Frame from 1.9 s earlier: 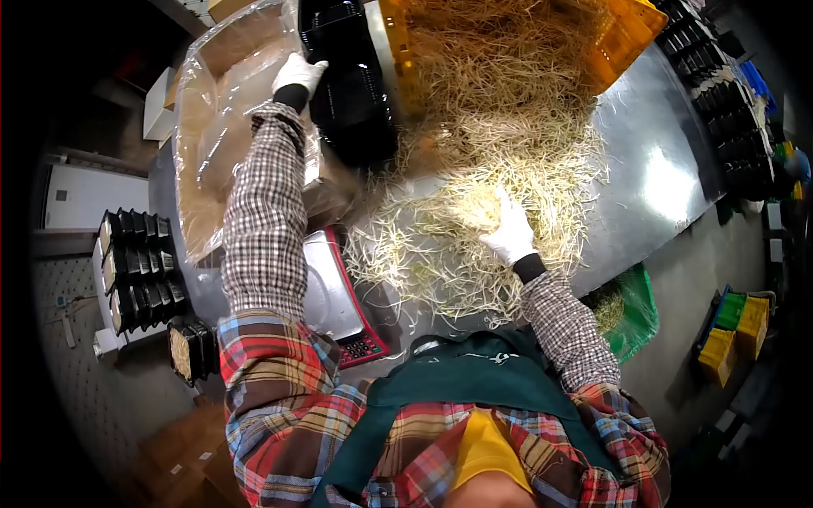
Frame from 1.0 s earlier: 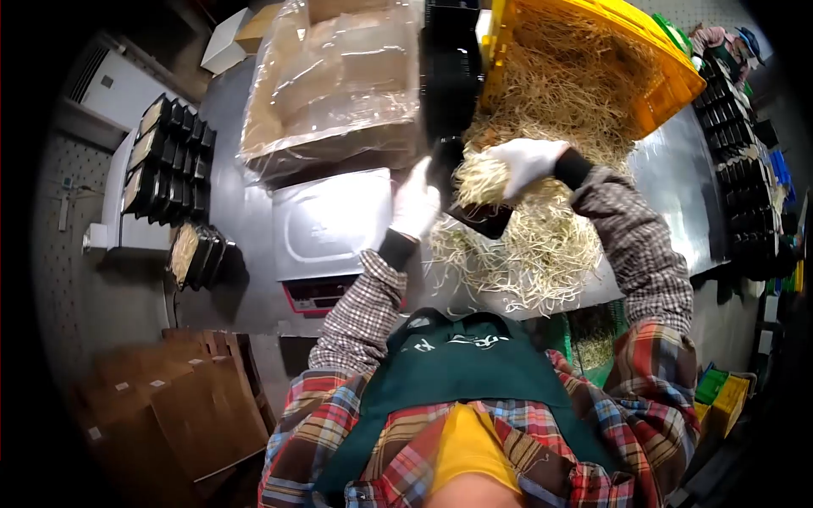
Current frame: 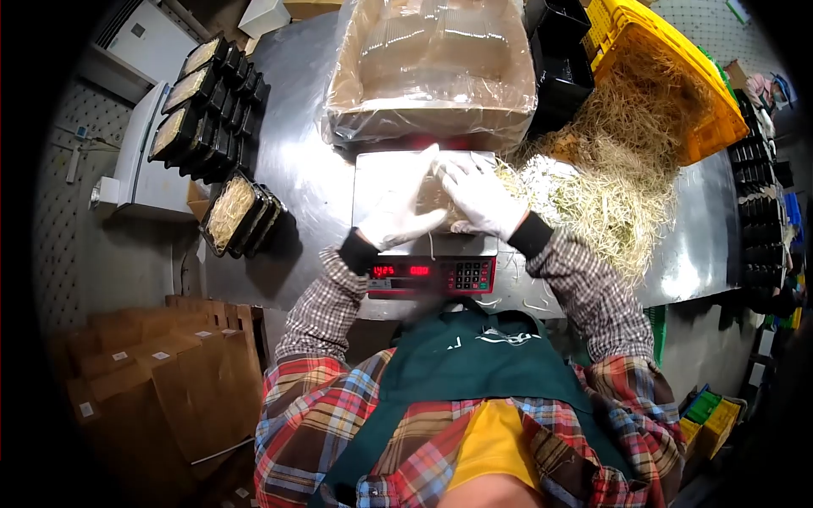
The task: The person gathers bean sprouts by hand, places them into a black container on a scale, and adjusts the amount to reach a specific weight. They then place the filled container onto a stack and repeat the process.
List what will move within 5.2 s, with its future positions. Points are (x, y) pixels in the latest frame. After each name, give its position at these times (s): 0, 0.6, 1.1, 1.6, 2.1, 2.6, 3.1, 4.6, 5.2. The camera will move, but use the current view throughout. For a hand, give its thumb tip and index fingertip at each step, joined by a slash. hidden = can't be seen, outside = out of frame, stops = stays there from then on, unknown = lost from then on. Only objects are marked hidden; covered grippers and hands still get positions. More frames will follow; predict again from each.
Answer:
portion of bean sprouts: (442, 197) (469, 199) (459, 202) (457, 197) (466, 201) (474, 200) (452, 197) stops
left hand: (443, 218)/(433, 151) (466, 210)/(454, 168) (416, 187)/(431, 159) (455, 188)/(463, 167) (451, 215)/(453, 159) (478, 202)/(479, 176) (404, 168)/(406, 143) (564, 233)/(532, 186) (546, 201)/(543, 207)
right hand: (453, 199)/(443, 172) (507, 190)/(507, 187) (544, 185)/(535, 167) (476, 205)/(469, 179) (500, 216)/(506, 159) (536, 195)/(538, 190) (487, 179)/(483, 166) (522, 171)/(519, 149) (562, 196)/(561, 185)

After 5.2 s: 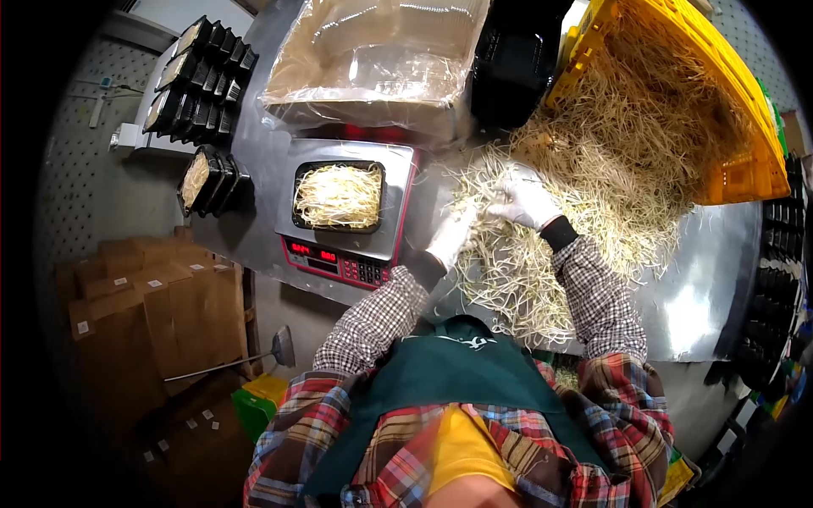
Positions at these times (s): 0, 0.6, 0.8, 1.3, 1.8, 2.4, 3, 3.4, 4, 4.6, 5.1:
black plastic tray: (339, 197) (339, 197) (339, 197) (339, 197) (339, 197) (339, 197) (339, 197) (318, 215) (336, 202) (352, 196) (352, 196)
portion of bean sprouts: (338, 196) (338, 196) (338, 196) (318, 199) (309, 202) (322, 208) (298, 213) (316, 220) (347, 203) (357, 194) (357, 194)
left hand: (473, 211)/(477, 215) (436, 291)/(447, 286) (322, 265)/(337, 262) (281, 179)/(283, 150) (281, 188)/(293, 175) (324, 194)/(333, 178) (272, 182)/(279, 155) (326, 216)/(331, 191) (338, 200)/(345, 173) (260, 190)/(265, 171) (306, 164)/(314, 143)
right hand: (490, 210)/(499, 195) (512, 206)/(512, 195) (513, 201)/(511, 187) (330, 200)/(319, 164) (341, 198)/(337, 156) (339, 204)/(337, 183) (368, 183)/(369, 163) (331, 188)/(333, 176) (522, 208)/(526, 203) (497, 201)/(499, 195) (365, 170)/(361, 165)

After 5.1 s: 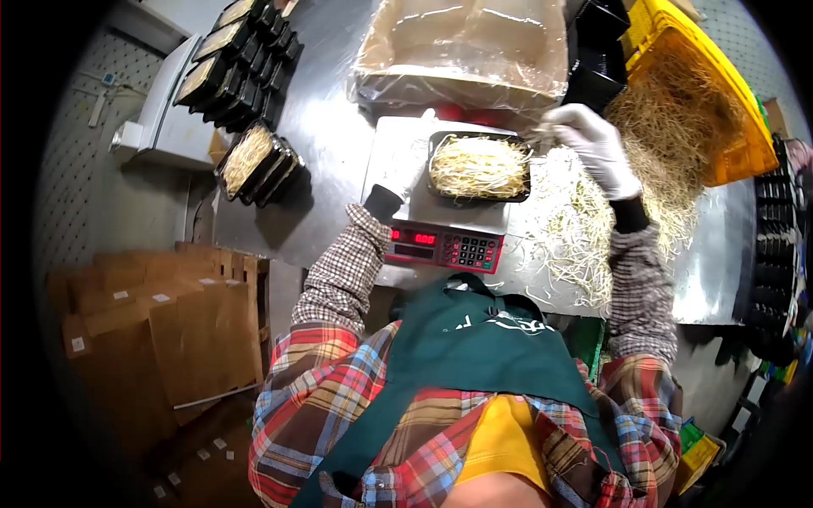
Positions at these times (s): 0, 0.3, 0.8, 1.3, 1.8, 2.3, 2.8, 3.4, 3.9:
portion of bean sprouts: (478, 168) (482, 166) (480, 165) (480, 165) (494, 168) (492, 165) (482, 161) (478, 157) (479, 154)
left hand: (428, 133)/(429, 116) (469, 152)/(465, 121) (430, 173)/(447, 132) (414, 142)/(410, 112) (477, 163)/(488, 138) (481, 159)/(487, 135) (477, 156)/(486, 131) (439, 49)/(436, 49) (420, 76)/(421, 73)
right hand: (555, 128)/(547, 125) (492, 170)/(487, 127) (498, 196)/(501, 197) (484, 210)/(491, 208) (526, 164)/(526, 157) (502, 167)/(504, 144) (484, 159)/(481, 148) (514, 133)/(514, 114) (535, 154)/(537, 132)

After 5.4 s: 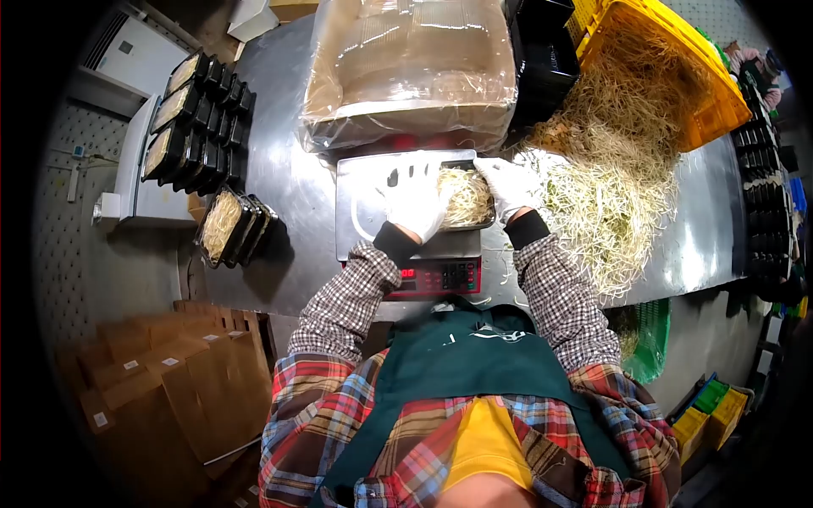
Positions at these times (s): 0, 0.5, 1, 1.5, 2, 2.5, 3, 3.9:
black plastic tray: (445, 197) (445, 203) (441, 203) (434, 209) (437, 210) (428, 252) (430, 260) (437, 298)
portion of bean sprouts: (457, 197) (458, 203) (449, 204) (434, 209) (437, 210) hidden hidden hidden
clear plastic lid: (445, 196) (449, 198) (443, 199) (436, 210) (438, 212) hidden hidden hidden
left hand: (447, 190)/(434, 160) (449, 198)/(434, 166) (431, 190)/(415, 157) (395, 183)/(396, 177) (394, 231)/(394, 229) (414, 248)/(416, 235) (427, 251)/(422, 215) (431, 302)/(429, 295)
right hand: (473, 162)/(474, 165) (470, 170)/(471, 172) (477, 209)/(490, 218) (473, 212)/(487, 220) (476, 226)/(486, 231) (437, 255)/(424, 217) (442, 252)/(432, 216) (464, 303)/(441, 280)

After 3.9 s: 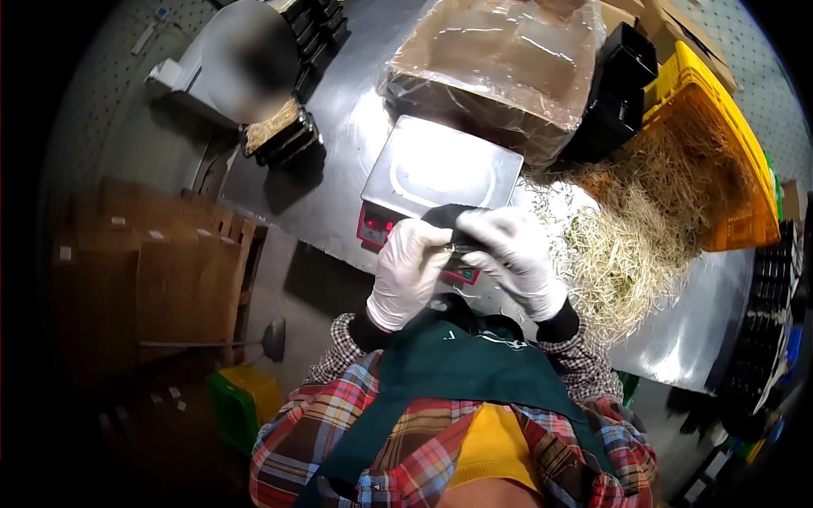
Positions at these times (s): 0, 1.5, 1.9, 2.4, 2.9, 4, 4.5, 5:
black plastic tray: (455, 231) (280, 126) (268, 119) (245, 90) stops
portion of bean sprouts: hidden (287, 121) (276, 115) (247, 91) (239, 84) stops
clear plastic lid: hidden (278, 125) (269, 117) (244, 90) (239, 83) stops
short stack of filled black trays: (283, 135) (284, 140) (277, 135) (270, 101) (265, 106) stops
bunch of bean sprouts: hidden hidden hidden hidden hidden hidden (730, 180) (742, 214)
left hand: (441, 247)/(444, 235) (261, 119)/(244, 104) (238, 102)/(235, 83) (237, 86)/(238, 73) (332, 72)/(322, 46) (724, 176)/(733, 153) (724, 155)/(725, 145) (721, 202)/(737, 190)
right hand: (470, 259)/(462, 221) (323, 88)/(327, 90) (313, 129)/(318, 127) (295, 106)/(296, 114) (570, 263)/(602, 261) (740, 195)/(751, 188) (736, 201)/(746, 191) (753, 224)/(762, 207)

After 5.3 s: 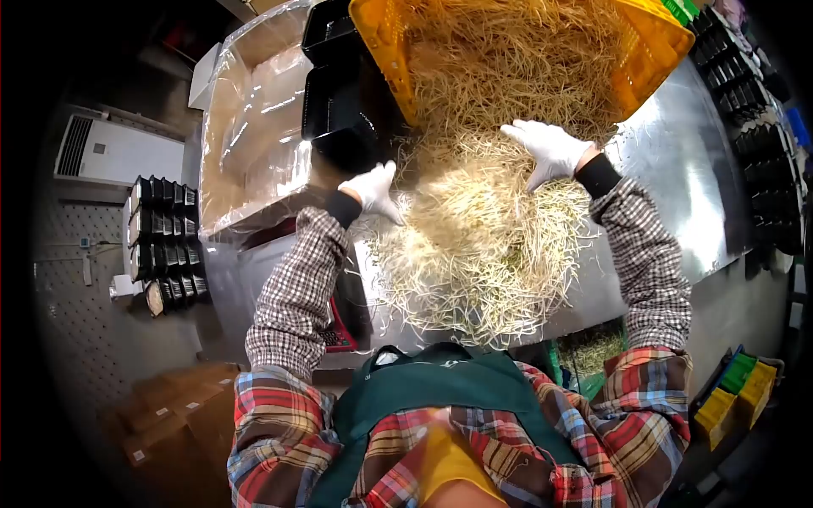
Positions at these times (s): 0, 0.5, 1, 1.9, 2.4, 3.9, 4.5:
bunch of bean sprouts: (460, 203) (450, 222) (445, 207) (448, 238) (443, 229) (458, 234) (411, 258)
left hand: (401, 225)/(393, 158) (441, 256)/(434, 193) (434, 226)/(414, 163) (437, 269)/(427, 219) (437, 269)/(422, 200) (414, 251)/(421, 229) (407, 298)/(406, 290)
right hand: (529, 193)/(505, 126) (478, 257)/(452, 193) (464, 226)/(452, 162) (487, 259)/(452, 210) (467, 261)/(449, 197) (509, 210)/(502, 204) (403, 237)/(418, 185)

